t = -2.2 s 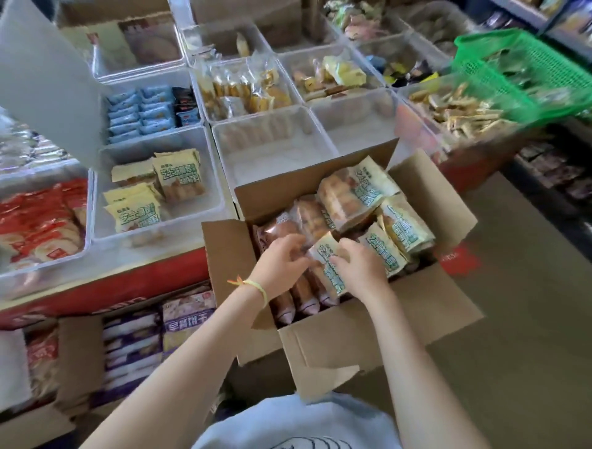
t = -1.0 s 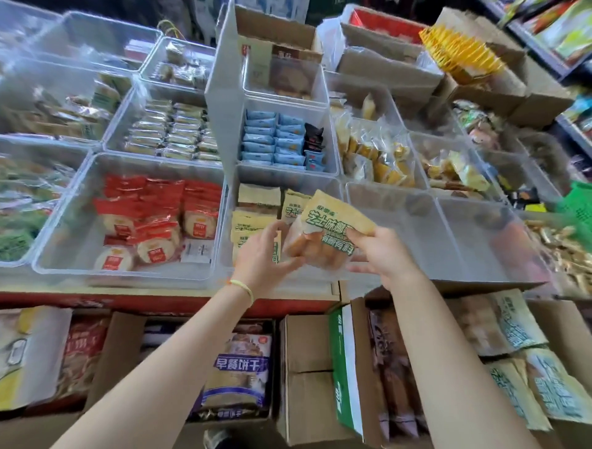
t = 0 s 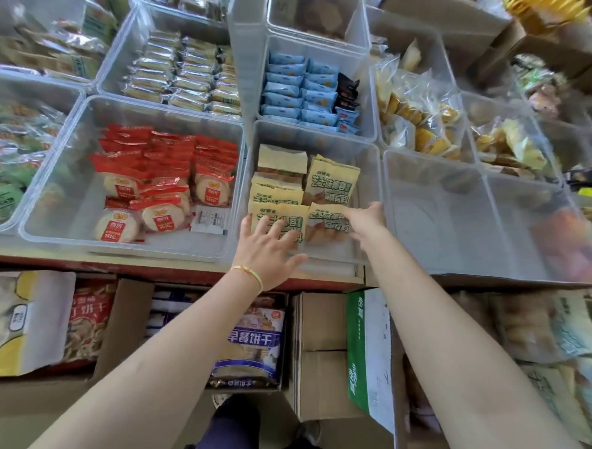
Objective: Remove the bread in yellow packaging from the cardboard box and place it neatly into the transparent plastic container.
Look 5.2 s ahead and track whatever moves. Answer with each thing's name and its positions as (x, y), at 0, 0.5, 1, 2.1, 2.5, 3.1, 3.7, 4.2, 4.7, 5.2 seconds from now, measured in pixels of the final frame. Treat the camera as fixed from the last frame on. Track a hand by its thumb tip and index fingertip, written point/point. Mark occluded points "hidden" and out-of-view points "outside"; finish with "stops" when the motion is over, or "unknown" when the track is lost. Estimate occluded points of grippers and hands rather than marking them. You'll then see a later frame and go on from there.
yellow bread packet: (328, 225) (331, 241) (331, 241) (331, 241) (331, 241) (331, 241) (331, 241) (331, 241) (317, 248) (317, 245)
yellow bread packet: (582, 391) (582, 391) (580, 386) outside (591, 390) (434, 234) (363, 222) (338, 223) (334, 225) (324, 214)
left hand: (307, 252)/(296, 229) (485, 318)/(487, 317) (556, 411)/(556, 416) outside outside (325, 217)/(322, 228) (321, 218)/(319, 210) (325, 206)/(316, 209) (315, 209)/(317, 207) (300, 227)/(296, 184)
right hand: (342, 209)/(364, 203) (548, 346)/(546, 335) outside outside outside (443, 254)/(435, 244) (378, 237)/(382, 207) (342, 248)/(338, 239) (327, 243)/(318, 238) (321, 247)/(318, 206)

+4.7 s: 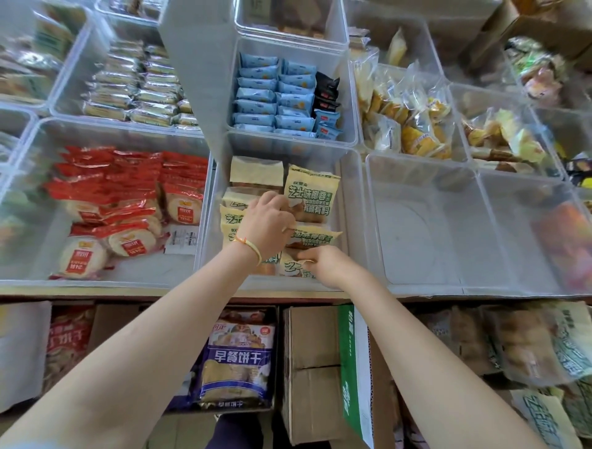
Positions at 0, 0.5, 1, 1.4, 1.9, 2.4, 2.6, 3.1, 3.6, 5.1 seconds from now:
yellow bread packet: (313, 240) (302, 229) (306, 240) stops
yellow bread packet: (541, 418) (541, 418) (541, 418) (524, 413) outside outside (516, 381) (278, 236) (260, 138) (268, 128)
left hand: (290, 225)/(293, 222) (275, 245)/(268, 199) (376, 269)/(379, 274) (512, 391)/(506, 396) outside/(573, 406) outside/(580, 414) (519, 384)/(470, 336) (219, 215)/(238, 216) (232, 218)/(221, 187) (210, 224)/(218, 180)
right hand: (304, 261)/(297, 254) (299, 265)/(295, 220) (422, 305)/(410, 300) (553, 413)/(553, 393) outside outside outside (285, 227)/(276, 232) (262, 127)/(268, 133) (288, 115)/(283, 127)

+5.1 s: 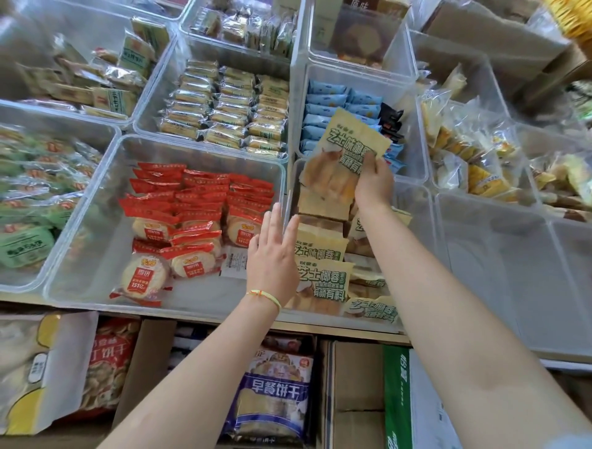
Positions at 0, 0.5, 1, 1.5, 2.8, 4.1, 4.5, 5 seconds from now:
yellow bread packet: (342, 159) (330, 165) (329, 168) (334, 155) stops
yellow bread packet: outside outside outside outside outside (340, 201) (337, 213) (327, 198)
left hand: (279, 255)/(292, 210) (279, 255)/(292, 215) (279, 258)/(296, 218) (514, 371)/(519, 371) outside (330, 206)/(324, 194) (311, 198)/(312, 186) (315, 216)/(309, 216)
right hand: (372, 150)/(359, 160) (324, 191)/(340, 177) (326, 210)/(318, 183) (551, 375)/(535, 365) outside (378, 176)/(373, 177) (332, 216)/(341, 213) (339, 203)/(354, 207)

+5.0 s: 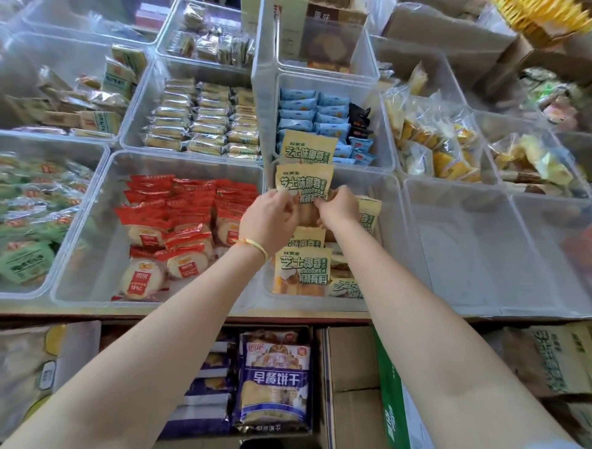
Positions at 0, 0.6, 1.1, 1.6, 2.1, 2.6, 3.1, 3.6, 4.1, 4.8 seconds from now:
yellow bread packet: (583, 431) (583, 431) (583, 431) (589, 428) outside (382, 274) (310, 218) (302, 224) (302, 223) (295, 226)
left hand: (292, 207)/(287, 208) (347, 245)/(354, 244) outside outside outside (407, 302)/(378, 267) (301, 224)/(292, 191) (274, 204)/(265, 212) (291, 258)/(307, 222) (509, 346)/(512, 345)
right hand: (315, 196)/(328, 197) (369, 266)/(359, 265) outside outside outside (453, 276)/(427, 266) (309, 231)/(320, 198) (315, 221)/(329, 236) (309, 251)/(316, 216) (547, 362)/(535, 348)

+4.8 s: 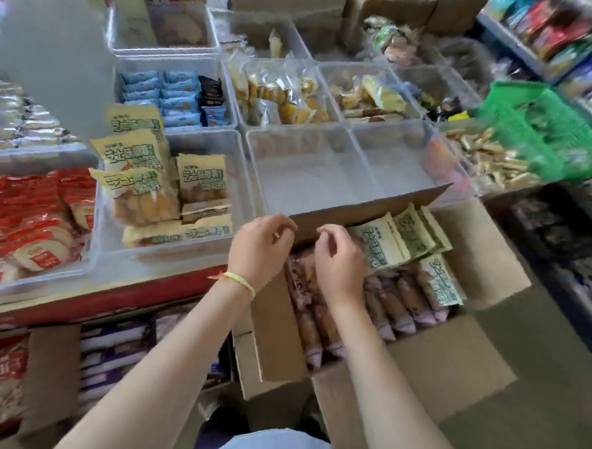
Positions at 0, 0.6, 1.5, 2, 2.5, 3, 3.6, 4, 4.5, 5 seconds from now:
yellow bread packet: (137, 193) (137, 193) (137, 193) (137, 193) (137, 193) (137, 193) (143, 186) (141, 180) (138, 185) (134, 189)
yellow bread packet: (438, 281) (434, 278) (260, 237) (120, 195) (149, 214) (146, 224) (146, 224) (143, 219) (136, 220) (129, 220)
left hand: (286, 230)/(294, 230) (412, 291)/(405, 270) (222, 225)/(235, 229) (109, 215)/(97, 191) (125, 228)/(108, 210) (130, 235)/(110, 212) (132, 230)/(119, 219) (132, 228)/(107, 204) (122, 187)/(119, 180) (321, 259)/(324, 265)
right hand: (326, 236)/(320, 230) (452, 282)/(454, 291) (254, 224)/(261, 219) (122, 219)/(133, 192) (147, 231)/(156, 213) (140, 241)/(155, 222) (153, 183)/(156, 183) (150, 188)/(152, 187) (181, 203)/(168, 201) (382, 261)/(388, 246)

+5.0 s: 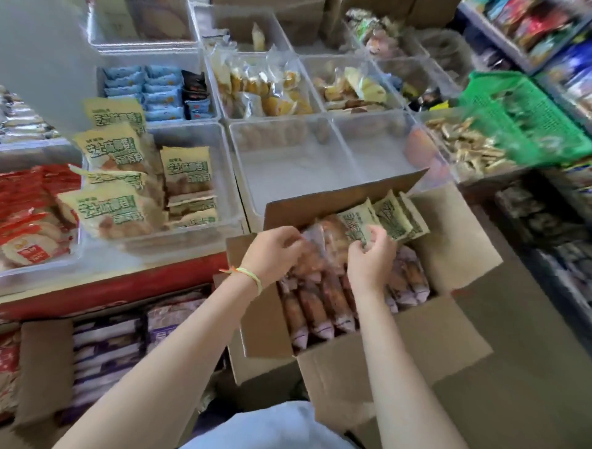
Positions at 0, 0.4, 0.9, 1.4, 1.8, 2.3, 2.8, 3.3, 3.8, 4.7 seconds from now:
yellow bread packet: (347, 231) (354, 234) (407, 221) (280, 199) (173, 167) (171, 125) (169, 126) (178, 139) (174, 133) (174, 133)
yellow bread packet: hidden hidden hidden (366, 230) (366, 230) (366, 230) (366, 230) (366, 230) (366, 230) (347, 236)
left hand: (300, 242)/(303, 247) (339, 257)/(345, 261) (359, 229)/(349, 214) (270, 201)/(263, 186) (137, 159)/(142, 160) (146, 179)/(138, 163) (147, 182)/(140, 164) (149, 185)/(141, 170) (225, 182)/(233, 185) (322, 270)/(321, 242)
right hand: (359, 243)/(365, 228) (370, 236)/(385, 233) (440, 194)/(433, 212) (297, 164)/(293, 171) (179, 160)/(186, 168) (192, 118)/(177, 112) (179, 126)/(178, 96) (176, 165)/(157, 135) (268, 189)/(262, 187) (382, 245)/(391, 238)

